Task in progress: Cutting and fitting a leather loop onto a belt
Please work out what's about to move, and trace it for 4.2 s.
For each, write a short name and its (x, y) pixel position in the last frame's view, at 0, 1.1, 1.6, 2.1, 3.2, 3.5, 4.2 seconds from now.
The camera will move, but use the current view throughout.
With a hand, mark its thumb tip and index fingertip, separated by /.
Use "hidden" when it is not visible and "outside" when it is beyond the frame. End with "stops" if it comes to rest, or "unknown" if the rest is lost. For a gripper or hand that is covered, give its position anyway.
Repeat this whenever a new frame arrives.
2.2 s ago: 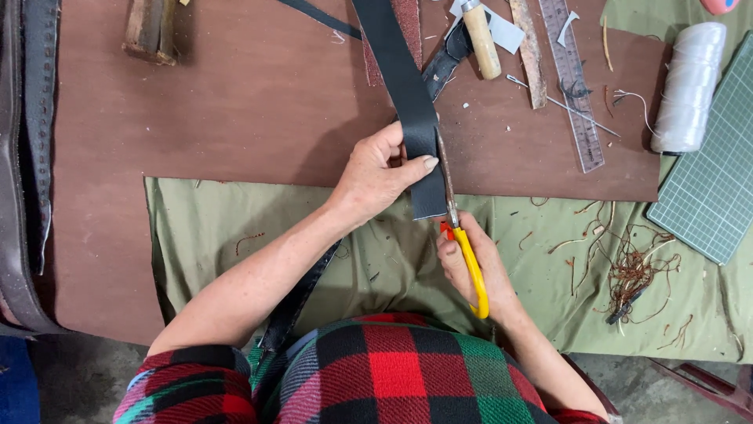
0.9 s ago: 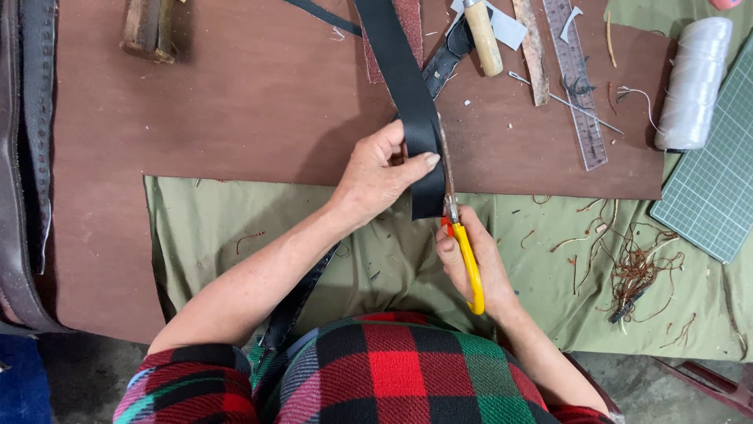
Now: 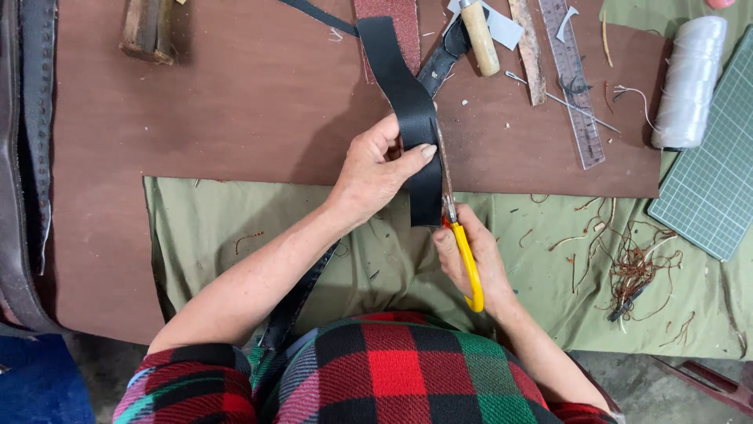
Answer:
wide black leather strip: (415, 118) (415, 127) (414, 129) (419, 135) (423, 169) stops
left hand: (427, 150)/(427, 132) (427, 140)/(426, 125) (426, 147)/(425, 129) (432, 144)/(429, 126) (432, 153)/(432, 130) (423, 131)/(425, 116) (425, 147)/(427, 123)

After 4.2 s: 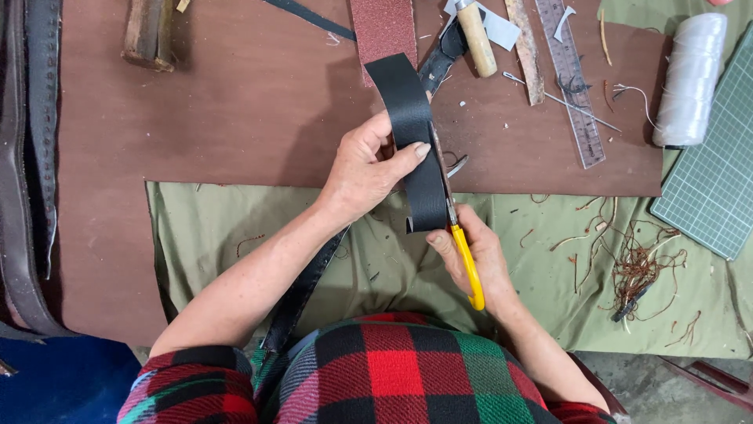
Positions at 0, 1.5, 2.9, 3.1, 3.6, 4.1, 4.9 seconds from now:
wide black leather strip: (419, 165) (423, 171) (425, 179) (427, 180) (427, 186) (427, 191) (428, 194)
thin curled leather trimming: (458, 165) (465, 165) (472, 162) (472, 161) (467, 151) (467, 151) (458, 153)
left hand: (422, 148)/(423, 125) (428, 145)/(427, 126) (432, 152)/(428, 119) (427, 145)/(421, 108) (431, 155)/(432, 103) (434, 168)/(434, 111) (437, 171)/(439, 114)

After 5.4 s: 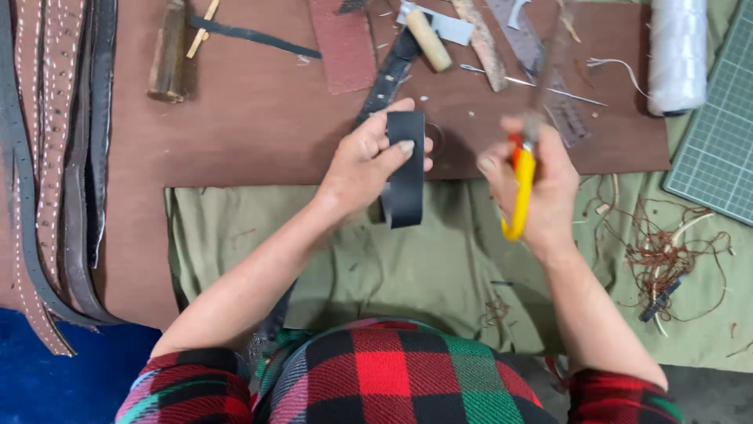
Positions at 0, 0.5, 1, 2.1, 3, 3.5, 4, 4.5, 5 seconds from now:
scissors with yellow and red handles: (528, 139) (444, 7) outside (628, 58) (591, 94) (549, 106) (491, 116) (501, 130) (447, 199)
wide black leather strip: (405, 174) (378, 101) (411, 62) (484, 91) (476, 121) (457, 125) (442, 121) (450, 122) (470, 124)
left hand: (414, 146)/(414, 102) (384, 55)/(388, 51) (416, 88)/(409, 43) (373, 107)/(372, 86) (369, 101)/(366, 80) (375, 102)/(373, 82) (380, 104)/(379, 76) (379, 101)/(375, 70) (381, 101)/(379, 70)
right hand: (483, 161)/(507, 124) (396, 46)/(417, 7) (415, 23)/outside (569, 64)/(607, 44) (560, 123)/(568, 95) (518, 128)/(529, 84) (473, 143)/(488, 100) (492, 156)/(498, 105) (463, 212)/(466, 192)

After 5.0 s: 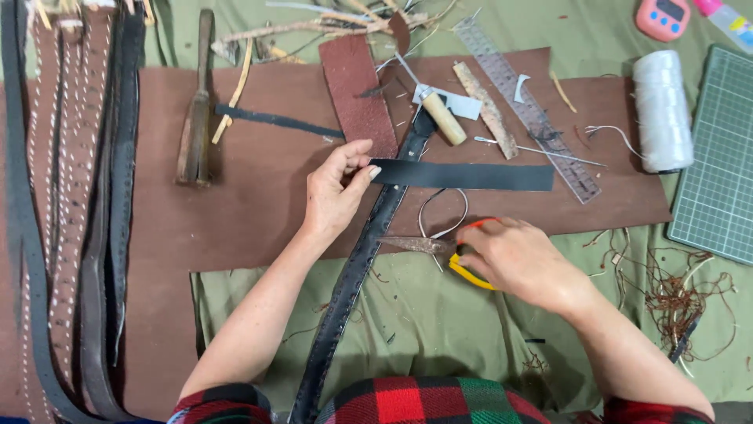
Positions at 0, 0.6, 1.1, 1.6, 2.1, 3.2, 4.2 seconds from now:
wide black leather strip: (461, 175) (457, 179) (457, 179) (457, 179) (457, 179) (457, 179) (445, 168)
black stitched leather belt: (359, 259) (369, 246) (371, 243) (368, 246) (370, 244) (368, 250) (373, 253)
awl with pale wooden handle: (439, 113) (438, 106) (492, 86) (497, 91) stops
left hand: (373, 169)/(369, 143) (423, 124)/(413, 113) (428, 122)/(418, 112) (428, 120)/(423, 109) (428, 114)/(415, 102) (417, 110)/(418, 98) (429, 128)/(434, 106)
right hand: (461, 263)/(462, 243) (434, 137)/(447, 109) (477, 122)/(491, 98) (446, 114)/(450, 102) (442, 109)/(447, 101) (441, 112)/(448, 116) (440, 128)/(446, 129)

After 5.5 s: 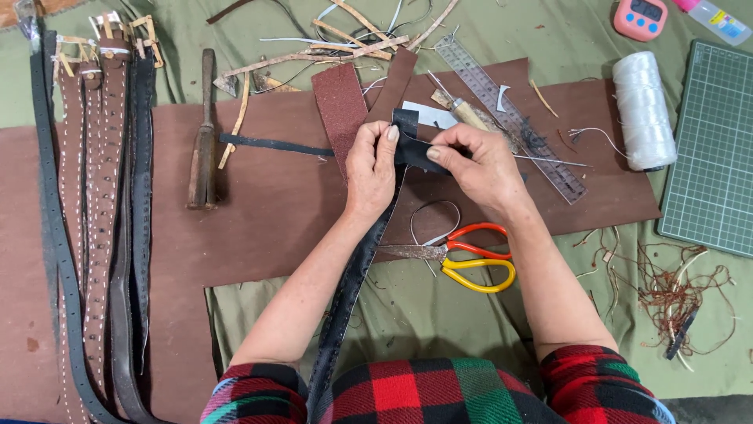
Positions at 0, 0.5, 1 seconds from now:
left hand: (389, 129)/(393, 133) (398, 135)/(406, 141) (397, 134)/(402, 138)

